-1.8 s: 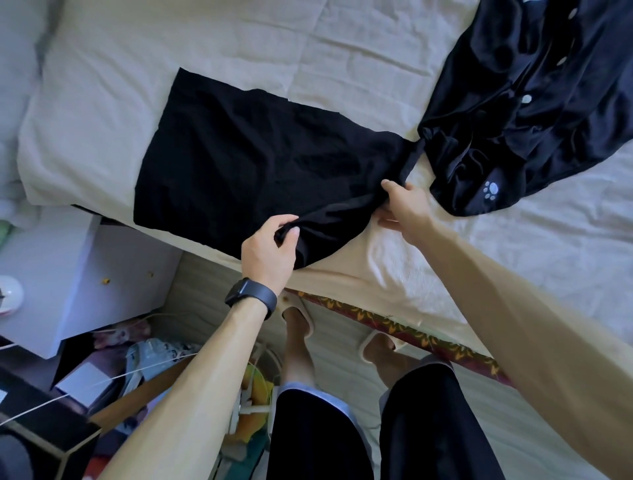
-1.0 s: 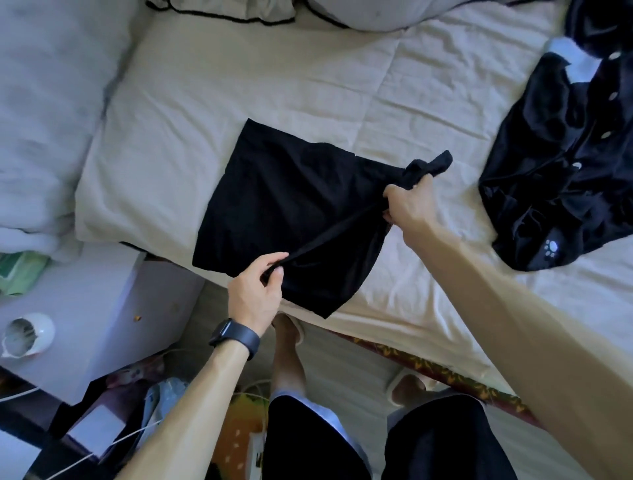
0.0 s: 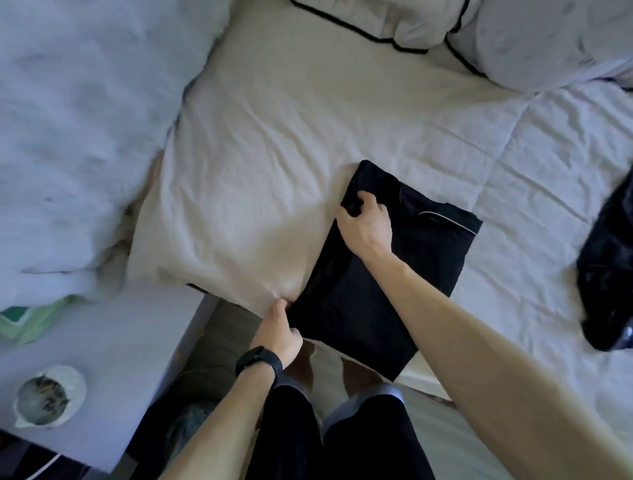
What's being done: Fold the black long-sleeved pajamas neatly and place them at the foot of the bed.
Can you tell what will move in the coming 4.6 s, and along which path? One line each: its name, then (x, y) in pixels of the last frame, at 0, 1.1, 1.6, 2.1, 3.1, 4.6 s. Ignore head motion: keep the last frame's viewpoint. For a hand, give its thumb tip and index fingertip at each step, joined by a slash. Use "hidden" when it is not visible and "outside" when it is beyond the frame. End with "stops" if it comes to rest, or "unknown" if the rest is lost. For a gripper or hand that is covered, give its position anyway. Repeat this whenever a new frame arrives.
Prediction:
black long-sleeved pajama top: (376, 275) (402, 265) (400, 265) (403, 261) (387, 270) (376, 340)
left hand: (289, 326)/(287, 301) (398, 217)/(407, 207) (435, 203)/(411, 183) (441, 211)/(437, 204) (335, 310)/(301, 287) (289, 395)/(284, 377)
right hand: (340, 206)/(359, 192) (460, 227)/(487, 217) (433, 239)/(432, 233) (464, 242)/(480, 214) (399, 343)/(401, 347) (406, 441)/(397, 434)

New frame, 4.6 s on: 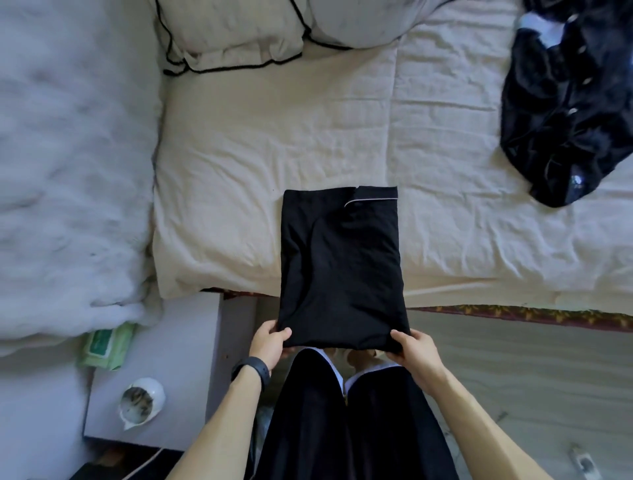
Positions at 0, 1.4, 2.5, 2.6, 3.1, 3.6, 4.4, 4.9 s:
black long-sleeved pajama top: (342, 267) (339, 218) (337, 211) (337, 211) (337, 211) (339, 214) (339, 212) (366, 206)
left hand: (288, 328)/(285, 321) (283, 193)/(278, 195) (350, 213)/(346, 187) (343, 215)/(339, 190) (310, 209)/(299, 187) (300, 204)/(285, 210) (301, 199)/(294, 200) (320, 186)/(316, 181)
right hand: (393, 333)/(389, 333) (396, 184)/(392, 202) (366, 198)/(369, 179) (366, 204)/(371, 184) (363, 209)/(374, 186) (380, 197)/(395, 205) (385, 196)/(390, 203) (422, 198)/(421, 202)

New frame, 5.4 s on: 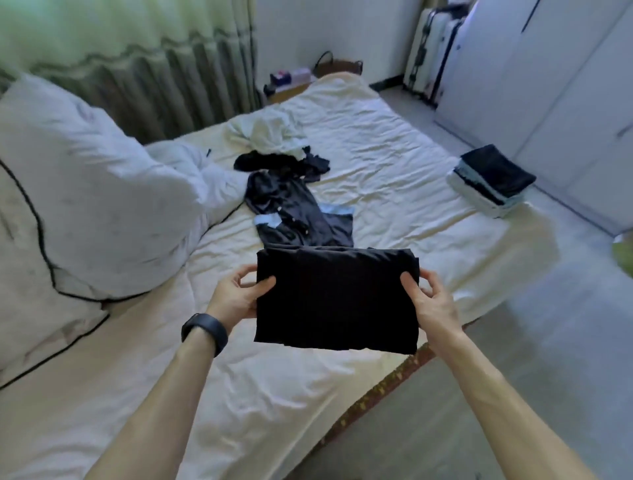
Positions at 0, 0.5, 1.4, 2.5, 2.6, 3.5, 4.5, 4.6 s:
black long-sleeved pajama top: (337, 299) outside outside outside outside (493, 91) (428, 148) (428, 148)
left hand: (275, 281)/(271, 270) (627, 69)/(622, 62) outside outside outside (490, 111)/(492, 115) (438, 165)/(442, 165) (438, 165)/(443, 167)
right hand: (402, 274)/(403, 273) outside outside outside outside (474, 74)/(470, 79) (404, 139)/(402, 143) (404, 138)/(403, 142)

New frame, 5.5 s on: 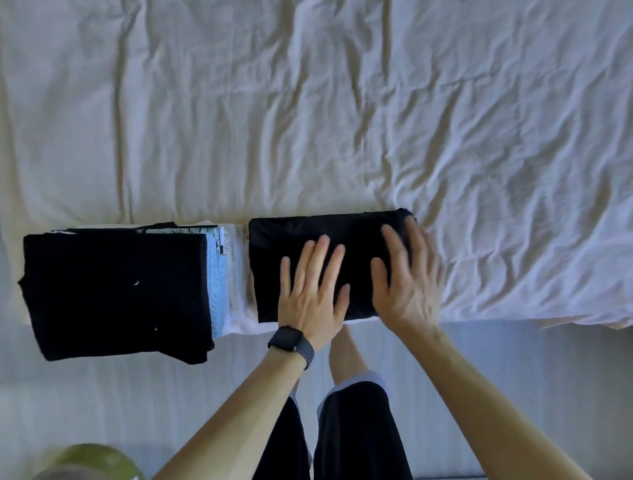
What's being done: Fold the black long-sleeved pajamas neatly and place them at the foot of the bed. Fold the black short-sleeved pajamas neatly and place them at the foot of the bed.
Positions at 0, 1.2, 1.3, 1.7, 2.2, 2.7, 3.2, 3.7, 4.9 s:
left hand: (344, 283)/(335, 245) (277, 276)/(282, 226) (253, 290)/(259, 247) outside unknown
right hand: (381, 256)/(391, 226) (411, 319)/(416, 277) (417, 361)/(419, 312) unknown

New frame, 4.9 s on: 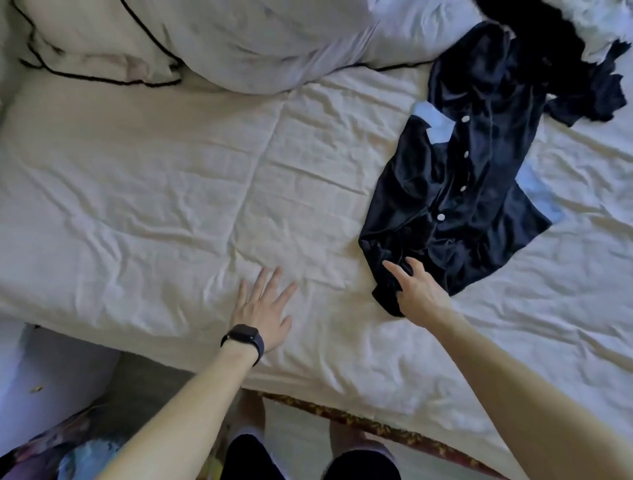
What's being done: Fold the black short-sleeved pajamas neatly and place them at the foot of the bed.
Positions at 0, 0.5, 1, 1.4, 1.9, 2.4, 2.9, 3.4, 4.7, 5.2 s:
black short-sleeved pajama shirt with paw prints: (460, 178) (450, 164) (419, 140) (384, 56) (324, 7) outside outside (412, 19) (310, 291) hidden
left hand: (291, 311)/(293, 277) (304, 317)/(309, 276) (373, 37)/(336, 41) unknown
right hand: (400, 290)/(388, 260) (365, 287)/(371, 300) unknown

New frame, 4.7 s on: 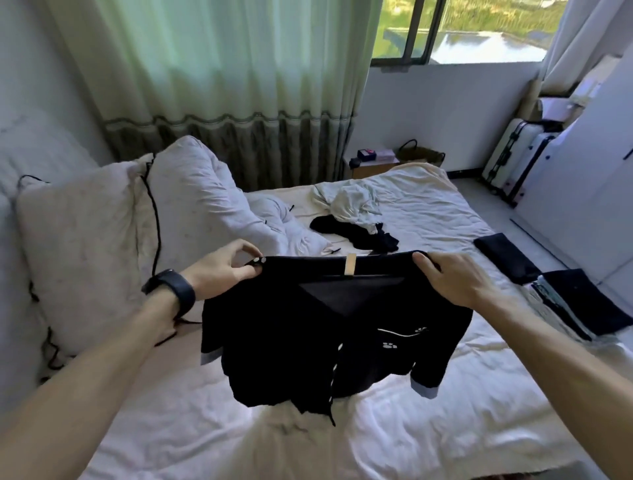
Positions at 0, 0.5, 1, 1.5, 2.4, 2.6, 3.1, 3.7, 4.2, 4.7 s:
black short-sleeved pajama shirt with paw prints: (334, 335) (424, 354) (482, 431) outside (350, 365) (329, 355) (325, 375) (323, 373) (331, 385) (343, 402)
left hand: (262, 266)/(263, 264) (320, 296)/(283, 305) (333, 344)/(344, 358) (347, 407)/(302, 382) (267, 293)/(252, 300) (263, 306)/(259, 308) (260, 325)/(257, 325) (309, 378)/(301, 361) (292, 479)/outside outside
right hand: (413, 251)/(425, 273) (517, 259)/(505, 264) (544, 301)/(556, 321) outside (386, 268)/(405, 277) (363, 280)/(376, 285) (354, 306)/(356, 308) (357, 367)/(361, 347) (420, 449)/(433, 464) (456, 467)/(458, 476)

